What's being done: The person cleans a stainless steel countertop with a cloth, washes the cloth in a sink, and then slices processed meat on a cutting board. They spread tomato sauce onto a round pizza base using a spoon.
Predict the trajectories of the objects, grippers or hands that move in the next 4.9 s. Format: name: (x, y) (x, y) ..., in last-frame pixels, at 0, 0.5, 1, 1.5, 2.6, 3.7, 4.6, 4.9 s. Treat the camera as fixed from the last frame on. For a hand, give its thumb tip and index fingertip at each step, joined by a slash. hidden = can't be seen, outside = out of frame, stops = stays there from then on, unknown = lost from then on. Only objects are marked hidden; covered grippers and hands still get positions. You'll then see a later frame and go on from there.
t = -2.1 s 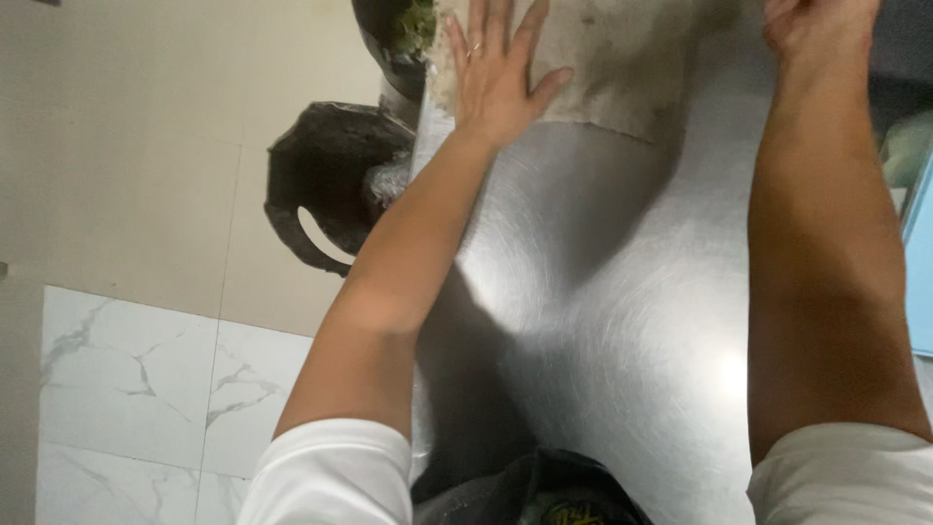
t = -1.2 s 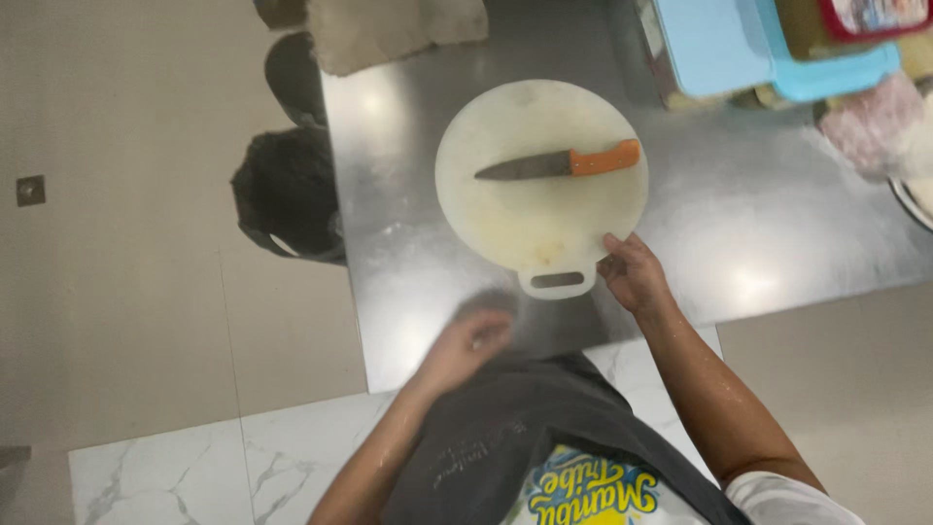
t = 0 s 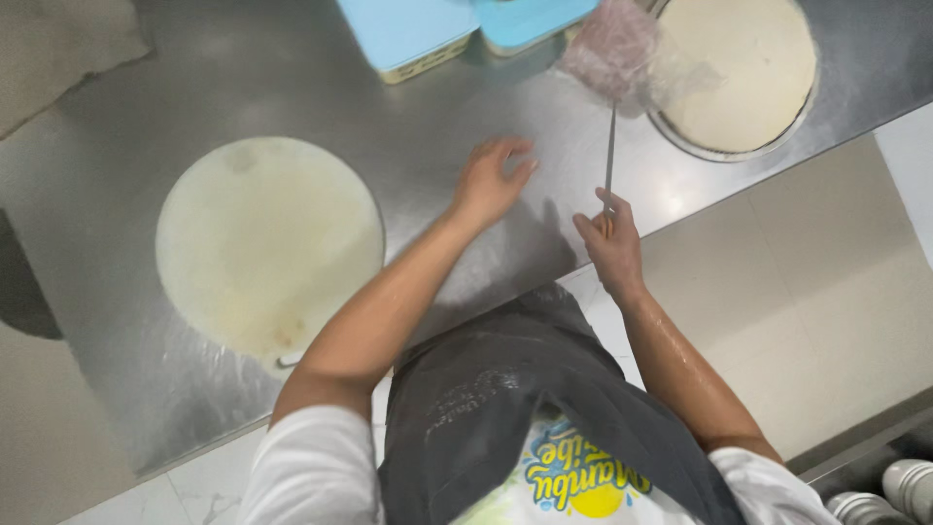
orange-handled knife: (609, 182) (717, 179) (549, 156) (380, 174) (279, 162) (322, 209) (320, 251) (319, 253)
pink processed meat: (611, 48) (617, 38) (409, 160) (302, 282) (243, 285) (291, 250) (299, 243) (299, 243)
clear plastic bag: (630, 58) (630, 48) (448, 156) (320, 265) (207, 223) (111, 268) hidden hidden
left hand: (531, 165)/(523, 145) (601, 50)/(579, 38) (398, 189)/(387, 162) (262, 311)/(271, 273) (237, 263)/(204, 244) (114, 267)/(64, 251) (299, 270)/(287, 253) (305, 276)/(274, 250)
right hand: (578, 220)/(601, 193) (671, 220)/(698, 194) (531, 177)/(522, 177) (368, 232)/(366, 219) (204, 154)/(181, 147) (342, 237)/(343, 201) (357, 284)/(328, 244) (357, 285)/(323, 250)

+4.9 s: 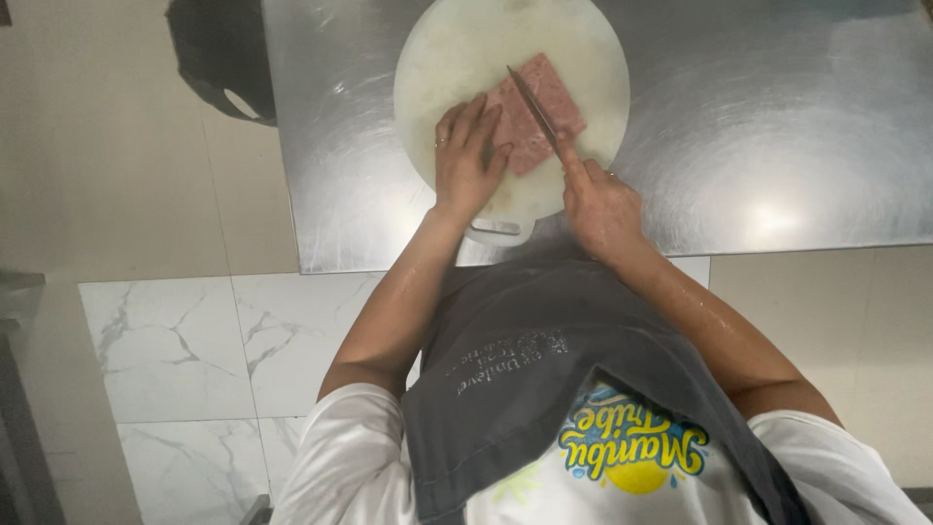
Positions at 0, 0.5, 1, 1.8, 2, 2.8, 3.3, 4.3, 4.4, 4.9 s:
orange-handled knife: (548, 131) (541, 127) (542, 130) (540, 123) (549, 141) (523, 138) (520, 140) (525, 148) (524, 144) (542, 148)
right hand: (568, 180)/(564, 130) (565, 182)/(557, 130) (569, 184)/(558, 135) (567, 180)/(557, 138) (574, 189)/(561, 146) (551, 187)/(539, 143) (548, 200)/(534, 151) (553, 199)/(538, 151) (552, 193)/(537, 152) (561, 207)/(564, 165)

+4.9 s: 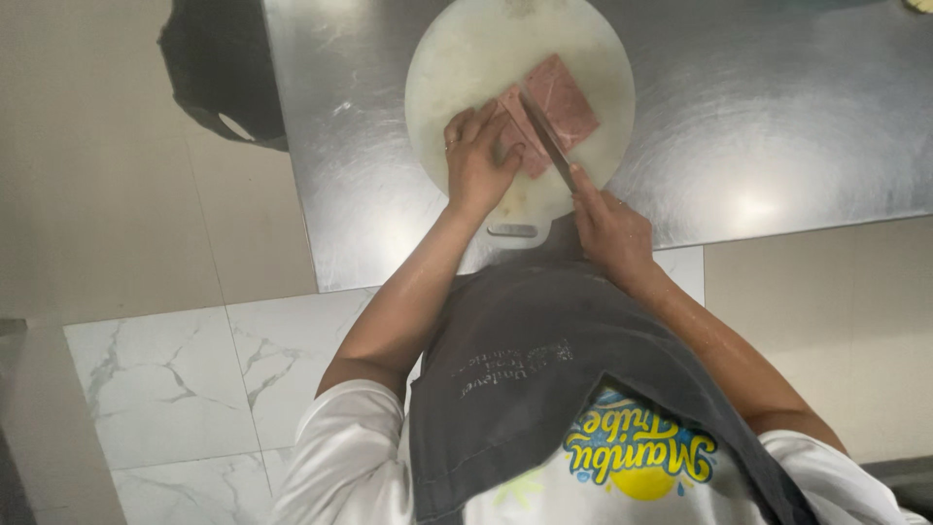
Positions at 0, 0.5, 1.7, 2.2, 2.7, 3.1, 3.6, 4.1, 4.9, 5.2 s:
orange-handled knife: (555, 150) (573, 115) (600, 120) (581, 61) (572, 67) (584, 81) (553, 106) (540, 111) (600, 101) (616, 97)
pink processed meat: (545, 114) (545, 114) (545, 114) (544, 116) (543, 145) (534, 149) (532, 158) (530, 158) (547, 135) (538, 111)
left hand: (519, 151)/(507, 111) (550, 124)/(544, 84) (532, 120)/(528, 81) (514, 145)/(513, 102) (526, 102)/(556, 50) (520, 112)/(529, 101) (510, 143)/(514, 130) (505, 133)/(513, 124) (525, 148)/(534, 126) (503, 141)/(505, 99)
right hand: (577, 206)/(579, 165) (592, 158)/(592, 116) (609, 162)/(632, 114) (577, 99)/(592, 86) (566, 113)/(575, 97) (571, 131)/(581, 112) (550, 152)/(564, 131) (551, 163)/(558, 135) (595, 146)/(598, 133) (621, 129)/(630, 92)

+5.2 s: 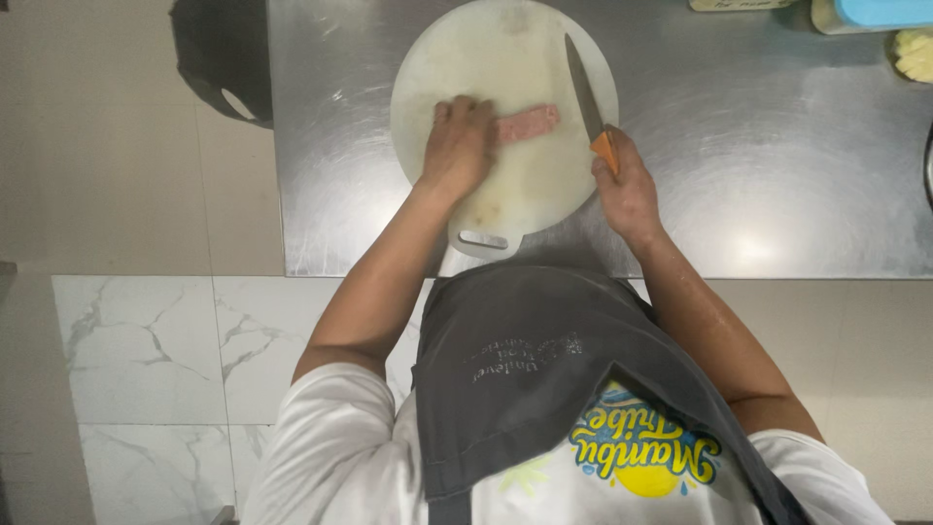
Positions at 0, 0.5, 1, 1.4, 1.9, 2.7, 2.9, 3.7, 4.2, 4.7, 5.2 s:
orange-handled knife: (595, 124) (566, 137) (586, 130) (572, 143) (583, 132) (549, 140) (538, 144) (536, 144) (535, 148) (528, 144) (517, 160)
pink processed meat: (518, 127) (509, 132) (536, 128) (508, 132) (528, 125) (508, 118) (522, 108) stops
left hand: (483, 152)/(489, 111) (478, 159)/(476, 123) (545, 130)/(539, 115) (471, 164)/(466, 118) (516, 148)/(520, 110) (488, 137)/(487, 108) (483, 151)/(483, 123) (503, 140)/(506, 120) (504, 138)/(507, 122) (476, 135)/(478, 121) (487, 146)/(487, 134)
right hand: (596, 155)/(610, 121) (571, 179)/(582, 146) (587, 173)/(598, 143) (570, 184)/(583, 151) (583, 173)/(598, 144) (567, 185)/(566, 145) (560, 189)/(553, 154) (559, 191)/(550, 154) (557, 195)/(545, 159) (552, 194)/(542, 156) (544, 214)/(530, 172)

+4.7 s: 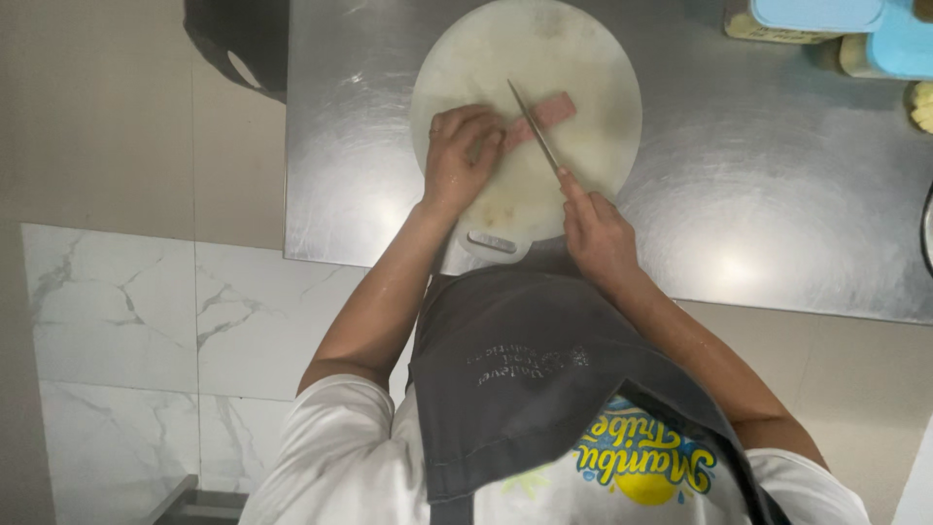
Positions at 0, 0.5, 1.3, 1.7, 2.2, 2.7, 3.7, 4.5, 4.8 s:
orange-handled knife: (551, 156) (536, 170) (580, 157) (586, 144) (574, 152) (567, 140) (586, 102) (603, 100) (603, 100)
left hand: (499, 140)/(503, 126) (508, 152)/(510, 140) (536, 146)/(536, 120) (542, 133)/(546, 117) (546, 129)/(547, 117) (543, 132)/(546, 111) (551, 146)/(569, 116) (879, 239)/(908, 225) outside
right hand: (568, 208)/(565, 170) (556, 226)/(549, 183) (587, 196)/(592, 158) (596, 187)/(599, 149) (587, 199)/(586, 160) (581, 186)/(579, 143) (612, 160)/(623, 134) outside outside

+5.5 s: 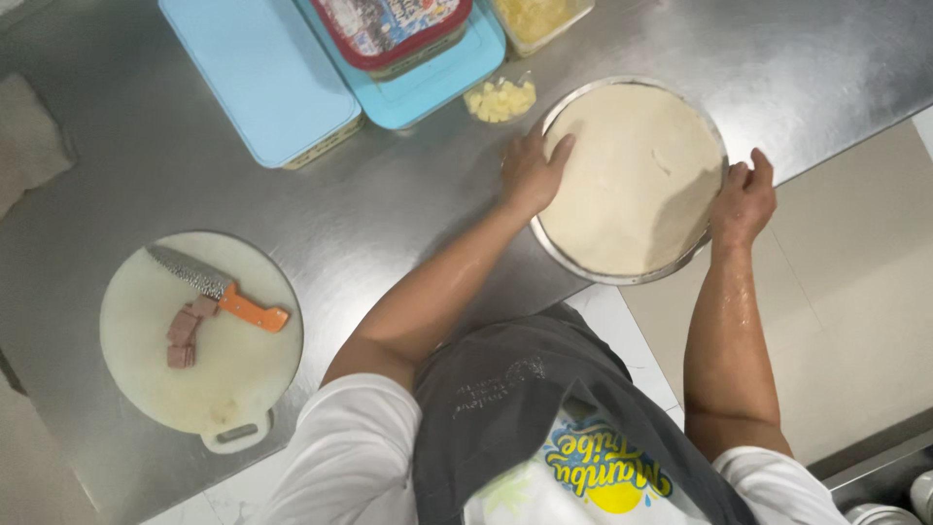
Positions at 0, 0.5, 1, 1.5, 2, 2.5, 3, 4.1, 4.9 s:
pizza base on round metal pan: (630, 179) (462, 252) (387, 268) (396, 269) stops
red container lid: (394, 23) (394, 23) (394, 23) (400, 32) (350, 10) outside outside (635, 102) (635, 102)
yellow tub of tomato sauce: (404, 51) (404, 51) (404, 51) (404, 51) (397, 10) outside (395, 51) (283, 285) (207, 383)
metal spoon: hidden hidden hidden hidden hidden (452, 14) (465, 87) (380, 264) (317, 340)
left hand: (570, 143)/(538, 122) (388, 234)/(364, 219) (309, 271)/(286, 258) (366, 229)/(347, 201) (386, 71)/(371, 65) (376, 36)/(373, 56) (397, 122)/(379, 129) (319, 341)/(275, 287) (260, 421)/(217, 376)
right hand: (743, 163)/(759, 150) (558, 215)/(570, 190) (465, 209)/(473, 179) (404, 107)/(394, 77) (399, 41)/(401, 39) outside (651, 23)/(641, 1) (384, 285)/(384, 266) (313, 357)/(316, 344)

